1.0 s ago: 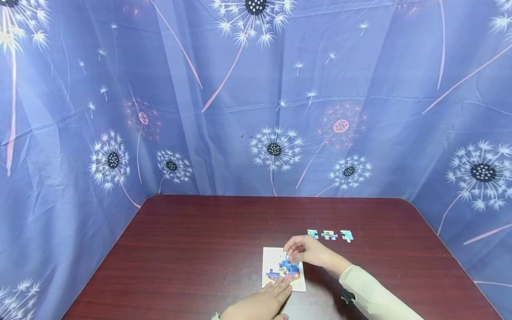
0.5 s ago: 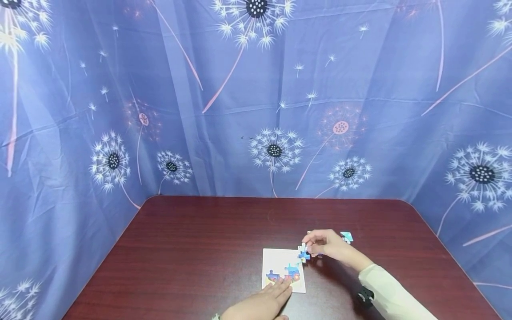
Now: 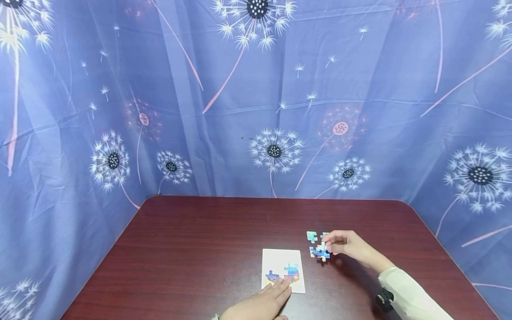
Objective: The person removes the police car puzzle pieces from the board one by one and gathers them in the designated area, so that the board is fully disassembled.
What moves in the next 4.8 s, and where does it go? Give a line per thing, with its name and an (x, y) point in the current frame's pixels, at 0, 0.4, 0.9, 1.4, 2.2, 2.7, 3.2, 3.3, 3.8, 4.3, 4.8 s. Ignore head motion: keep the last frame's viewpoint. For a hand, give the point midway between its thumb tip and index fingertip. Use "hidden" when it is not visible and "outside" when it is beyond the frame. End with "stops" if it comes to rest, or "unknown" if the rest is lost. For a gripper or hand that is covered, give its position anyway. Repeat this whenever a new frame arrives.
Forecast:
blue and white puzzle piece: (323, 252) (332, 253) stops
right hand: (328, 246) (337, 245) (337, 246) (336, 246) (336, 246) (333, 241) (312, 247) (308, 250) (296, 263) (294, 269) (295, 268)

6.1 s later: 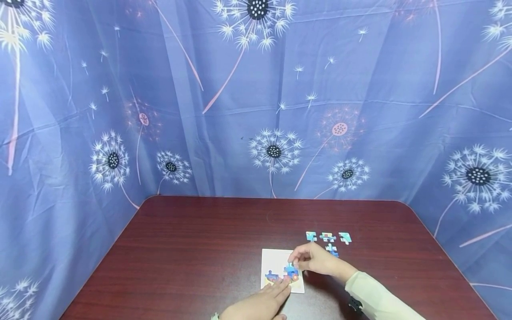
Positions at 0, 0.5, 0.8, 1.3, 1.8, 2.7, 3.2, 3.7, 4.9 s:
light blue puzzle edge piece: (291, 268) (291, 268) (293, 263) (310, 254) (336, 249) (350, 252) stops
left hand: (292, 303) (292, 302) (292, 303) (291, 302) (291, 301) (291, 302) (291, 302) (293, 302) (306, 304)
right hand: (294, 265) (294, 265) (297, 257) (313, 248) (340, 243) (352, 248) (352, 249) (352, 247) (285, 257)

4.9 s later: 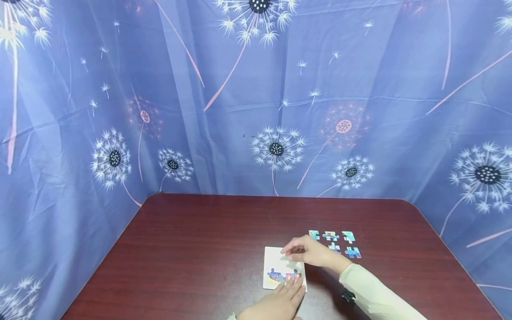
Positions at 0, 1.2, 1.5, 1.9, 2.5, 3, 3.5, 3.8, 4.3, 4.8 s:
blue and yellow puzzle corner piece: (274, 277) (275, 276) (275, 276) (275, 272) (297, 254) (316, 258) (322, 269) stops
right hand: (287, 256) (279, 271) (279, 272) (280, 266) (303, 248) (319, 252) (326, 261) stops

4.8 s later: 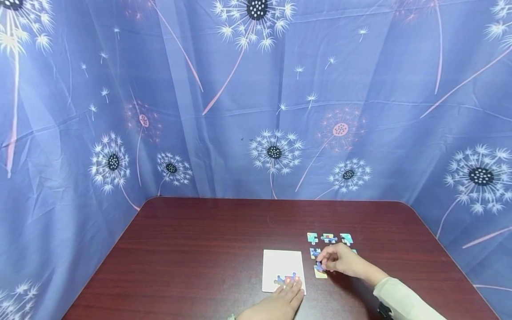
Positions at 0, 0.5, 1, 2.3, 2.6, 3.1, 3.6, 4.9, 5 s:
red, blue and yellow puzzle edge piece: (284, 281) (284, 281) (284, 281) (283, 281) (283, 281) (283, 282) (291, 273) (334, 264) (337, 266)
right hand: (323, 264) (318, 259) (295, 265) (283, 279) (284, 279) (284, 278) (292, 265) (337, 259) (340, 261)

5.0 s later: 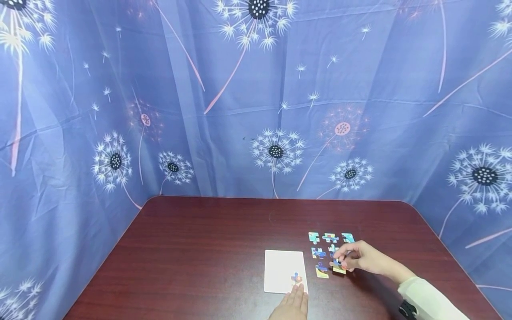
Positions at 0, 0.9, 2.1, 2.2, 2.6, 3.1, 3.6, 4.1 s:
left hand: (315, 309) (315, 311) (314, 312) (314, 312) (314, 310) (290, 282) (278, 272) (275, 274)
right hand: (342, 261) (343, 267) (343, 268) (343, 268) (339, 259) (323, 258) (308, 268) (300, 277)

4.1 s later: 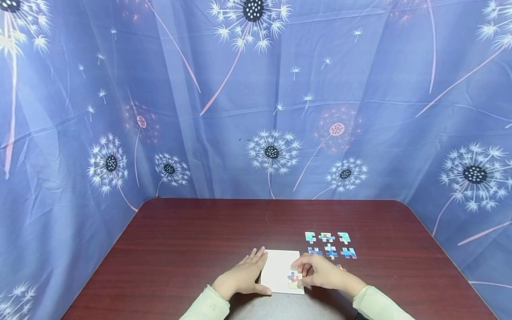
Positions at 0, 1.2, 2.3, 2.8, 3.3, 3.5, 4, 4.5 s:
red, blue and yellow puzzle corner piece: (294, 280) (294, 281) (322, 263) (347, 260) (356, 266) stops
right hand: (297, 276) (298, 278) (324, 257) (349, 253) (358, 259) (358, 262) stops

